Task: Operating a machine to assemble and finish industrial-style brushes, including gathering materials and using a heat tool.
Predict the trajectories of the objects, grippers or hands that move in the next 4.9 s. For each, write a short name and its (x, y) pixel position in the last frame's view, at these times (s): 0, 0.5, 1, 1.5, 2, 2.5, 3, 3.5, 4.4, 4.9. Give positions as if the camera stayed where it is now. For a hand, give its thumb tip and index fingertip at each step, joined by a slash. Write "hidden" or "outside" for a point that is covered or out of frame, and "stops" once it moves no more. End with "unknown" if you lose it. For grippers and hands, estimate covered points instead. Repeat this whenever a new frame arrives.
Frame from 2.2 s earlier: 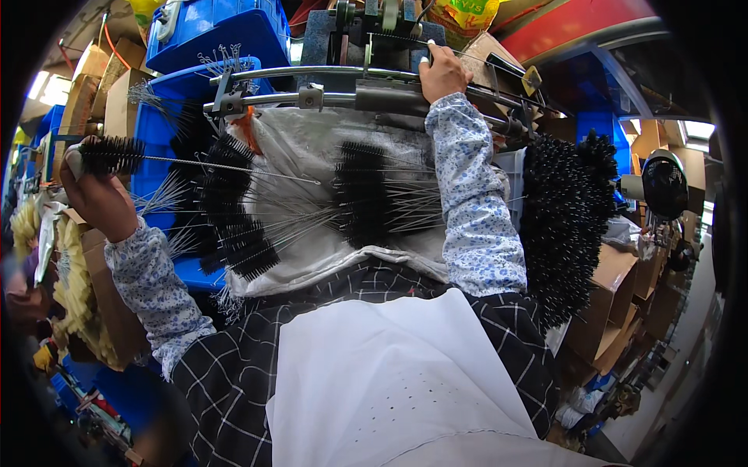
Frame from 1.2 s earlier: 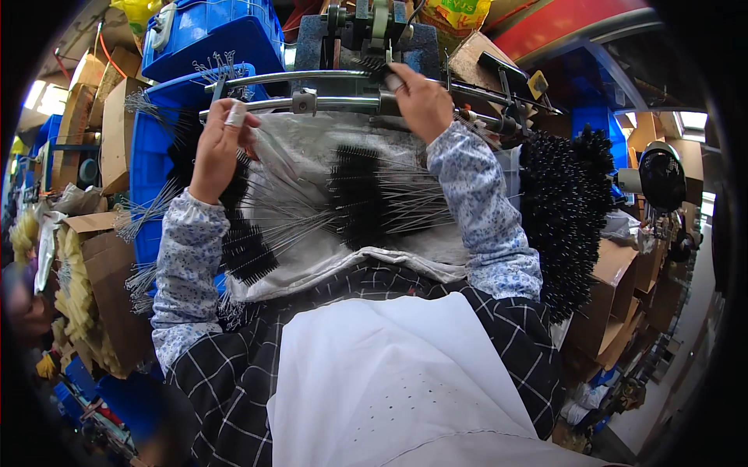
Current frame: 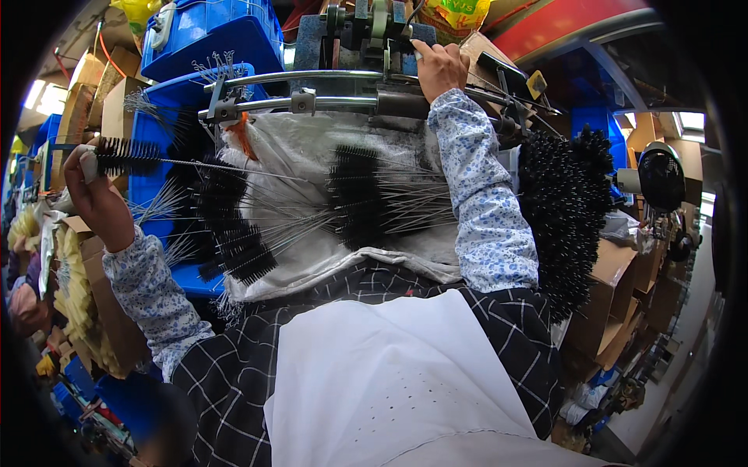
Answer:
black bristle wire brush: (416, 48) (425, 44) (409, 44) (384, 39) (432, 44) hidden hidden hidden hidden hidden
black bristle wire brush: (150, 159) (157, 154) (105, 180) (131, 155) (230, 105) (342, 125) (413, 50) (416, 43) (376, 38) (432, 44)
black bristle wire brush: hidden hidden hidden hidden hidden hidden hidden (128, 165) (122, 169) (171, 126)
sliding metal machine carriage: (407, 105) (409, 105) (390, 100) (364, 100) (411, 105) (411, 105) (411, 105) (411, 105) (350, 100) (413, 105)
left hand: (86, 160)/(86, 146) (89, 155)/(91, 138) (53, 201)/(48, 191) (70, 173)/(63, 158) (152, 97)/(160, 86) (310, 110)/(314, 111) (196, 157)/(195, 163) (75, 169)/(73, 158) (75, 166)/(71, 158) (101, 136)/(102, 121)
right hand: (423, 58)/(416, 44) (433, 58)/(434, 36) (423, 62)/(430, 46) (403, 59)/(406, 44) (464, 55)/(466, 51) (357, 131)/(350, 119) (419, 57)/(417, 46) (429, 55)/(429, 34) (391, 56)/(395, 42) (463, 48)/(464, 42)

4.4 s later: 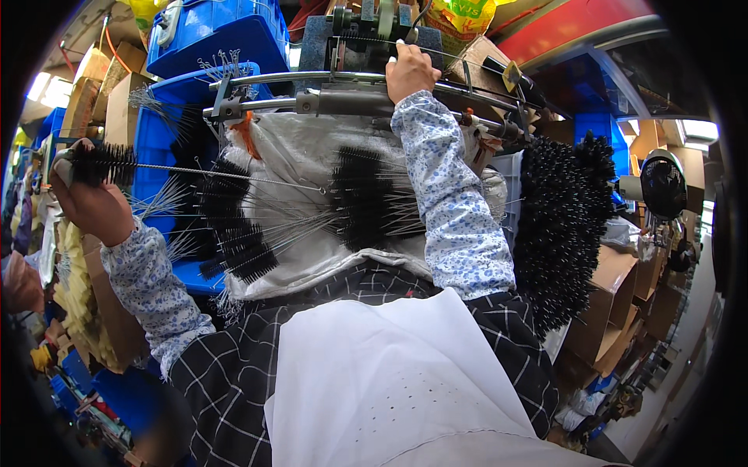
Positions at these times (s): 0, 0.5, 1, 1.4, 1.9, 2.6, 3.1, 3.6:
black bristle wire brush: (381, 41) (437, 48) (377, 119) hidden hidden hidden hidden hidden
black bristle wire brush: (126, 165) (176, 123) (344, 113) (421, 54) (421, 51) (414, 46) (383, 41) (436, 48)
black bristle wire brush: hidden hidden hidden hidden hidden (126, 151) (129, 158) (201, 107)
sliding metal machine carriage: (354, 102) (417, 108) (417, 108) (417, 108) (417, 108) (394, 102) (360, 102) (426, 106)
left hand: (79, 160)/(75, 151) (106, 130)/(108, 116) (309, 91)/(319, 92) (215, 166)/(207, 161) (210, 173)/(204, 175) (85, 145)/(81, 133) (75, 155)/(77, 143) (126, 106)/(131, 91)
right hand: (396, 59)/(400, 46) (467, 53)/(469, 47) (400, 140)/(390, 112) (431, 64)/(429, 54) (433, 58)/(422, 43) (427, 67)/(435, 50) (401, 61)/(406, 45) (470, 58)/(473, 52)

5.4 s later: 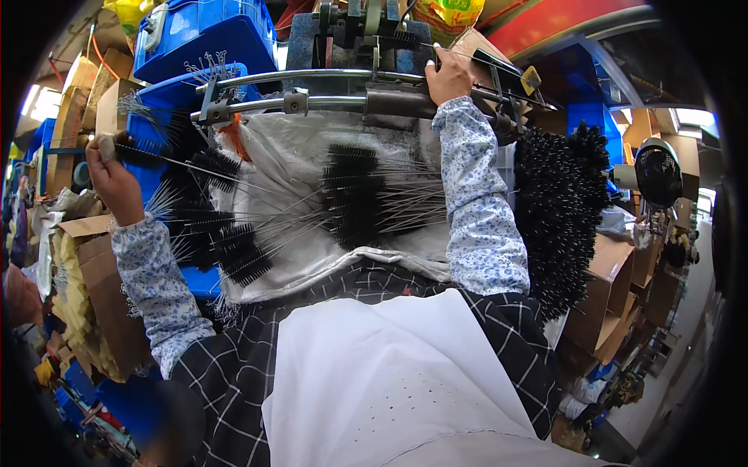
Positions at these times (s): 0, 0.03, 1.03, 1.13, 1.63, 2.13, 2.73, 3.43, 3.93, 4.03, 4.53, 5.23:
black bristle wire brush: (416, 42) (414, 41) (421, 42) (426, 42) (383, 122) hidden hidden hidden hidden hidden hidden hidden
black bristle wire brush: (154, 155) (149, 154) (125, 152) (152, 128) (317, 95) (407, 48) (413, 41) (386, 39) (414, 42) (426, 44) (429, 99) hidden
black bristle wire brush: hidden hidden hidden hidden hidden hidden (186, 151) (112, 171) (106, 169) (112, 157) (279, 108) (408, 50)
sliding metal machine carriage: (400, 100) (397, 100) (406, 101) (406, 103) (406, 103) (406, 103) (406, 103) (364, 97) (398, 100) (407, 104) stops
left hand: (103, 142)/(109, 137) (92, 145)/(99, 138) (70, 162)/(71, 152) (88, 136)/(91, 127) (265, 78)/(277, 80) (192, 151)/(185, 156) (144, 129)/(146, 131) (53, 173)/(63, 165) (50, 183)/(52, 171) (59, 171)/(60, 160) (211, 78)/(225, 80) (183, 232)/(188, 225)
right hand: (431, 62)/(440, 46) (429, 62)/(437, 46) (438, 59)/(442, 48) (451, 53)/(453, 46) (415, 120)/(405, 103) (418, 58)/(416, 46) (428, 55)/(423, 35) (402, 57)/(406, 43) (427, 60)/(432, 46) (441, 57)/(444, 46) (470, 104)/(459, 93) (419, 59)/(415, 45)

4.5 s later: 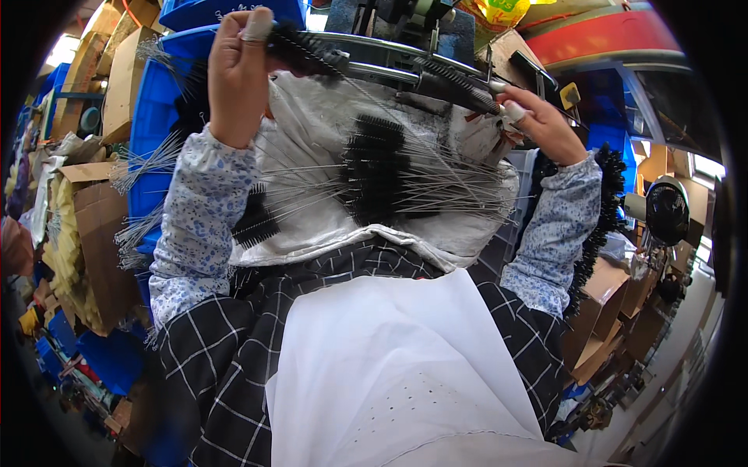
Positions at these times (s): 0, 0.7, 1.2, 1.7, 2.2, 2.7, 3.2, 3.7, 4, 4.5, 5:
black bristle wire brush: (325, 63) (453, 37) (454, 36) (453, 28) (455, 27) (414, 15) (473, 33) hidden hidden hidden hidden
black bristle wire brush: hidden hidden hidden hidden hidden (81, 208) (230, 155) (376, 144) (462, 40) (460, 40) (467, 33)
sliding metal machine carriage: (451, 90) (451, 90) (451, 90) (451, 90) (432, 80) (387, 71) (452, 89) (452, 89) (452, 89) (452, 89) (445, 86)
left hand: (259, 18)/(271, 24) (187, 185)/(193, 179) (208, 170)/(212, 167) (215, 187)/(215, 184) (213, 188)/(213, 182) (114, 181)/(116, 172) (294, 185)/(294, 163) (416, 203)/(420, 186) (224, 186)/(209, 176) (197, 198)/(195, 197) (118, 183)/(117, 175)
right hand: (511, 102)/(500, 89) (462, 48)/(461, 34) (459, 45)/(457, 33) (468, 41)/(456, 20) (464, 50)/(473, 35) (428, 36)/(435, 25) (497, 43)/(501, 39) (400, 149)/(377, 143) (467, 52)/(469, 41) (469, 46)/(462, 32) (474, 58)/(486, 42)

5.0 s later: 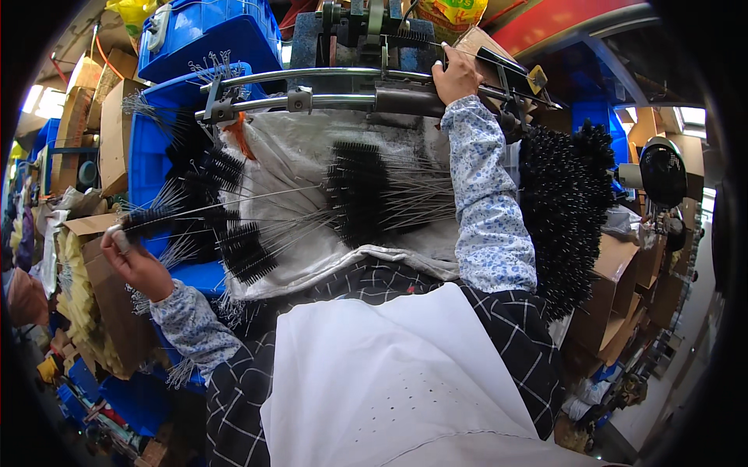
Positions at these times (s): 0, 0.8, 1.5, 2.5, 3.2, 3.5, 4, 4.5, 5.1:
black bristle wire brush: (425, 41) (404, 39) (388, 124) hidden hidden hidden hidden hidden hidden
black bristle wire brush: (166, 218) (166, 221) (339, 148) (411, 40) (391, 38) (376, 36) (434, 43) hidden hidden
black bristle wire brush: hidden hidden hidden hidden (177, 223) (141, 228) (213, 169) (341, 173) (413, 49)
sliding metal machine carriage: (409, 99) (387, 95) (409, 101) (409, 101) (374, 96) (355, 97) (419, 103) stops
left hand: (122, 236)/(120, 229) (115, 242)/(109, 231) (277, 150)/(286, 141) (215, 236)/(215, 243) (121, 230)/(124, 219) (85, 254)/(81, 243) (143, 188)/(145, 175) (300, 173)/(301, 163) (207, 241)/(206, 248)
right hand: (436, 64)/(445, 46) (420, 59)/(426, 43) (427, 145)/(416, 128) (427, 48)/(413, 29) (407, 56)/(413, 40) (395, 53)/(399, 39) (461, 47)/(465, 40) (370, 172)/(357, 160) (426, 53)/(418, 41)

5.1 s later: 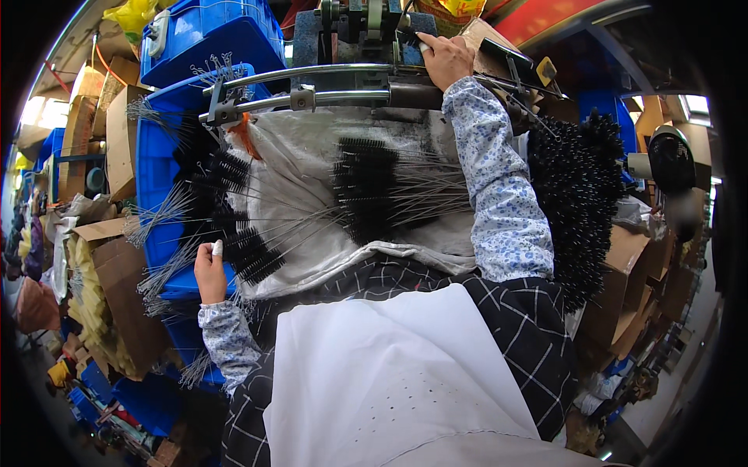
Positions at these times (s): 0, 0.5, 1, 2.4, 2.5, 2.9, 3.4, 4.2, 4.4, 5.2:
black bristle wire brush: (415, 42) (433, 35) (401, 32) hidden hidden hidden hidden hidden hidden hidden
black bristle wire brush: hidden (169, 228) (139, 259) (345, 161) (357, 127) (412, 42) (410, 34) (369, 30) (380, 30) (404, 118)
black bristle wire brush: hidden hidden hidden hidden hidden (233, 219) (234, 219) (136, 231) (153, 215) (324, 130)
sliding metal machine carriage: (418, 95) (418, 95) (388, 91) (414, 95) (414, 95) (414, 95) (414, 95) (349, 94) (363, 93) (424, 96)
left hand: (216, 242)/(215, 248) (116, 240)/(116, 231) (110, 267)/(89, 274) (299, 154)/(306, 154) (256, 175)/(261, 173) (204, 215)/(209, 219) (202, 215)/(207, 218) (107, 248)/(85, 251) (119, 229)/(98, 228) (261, 120)/(271, 117)
right hand: (428, 47)/(419, 34) (447, 55)/(457, 36) (419, 50)/(424, 34) (373, 163)/(359, 151) (374, 121)/(367, 114) (419, 47)/(416, 35) (426, 41)/(414, 24) (390, 46)/(393, 34) (397, 51)/(403, 34) (442, 120)/(426, 105)

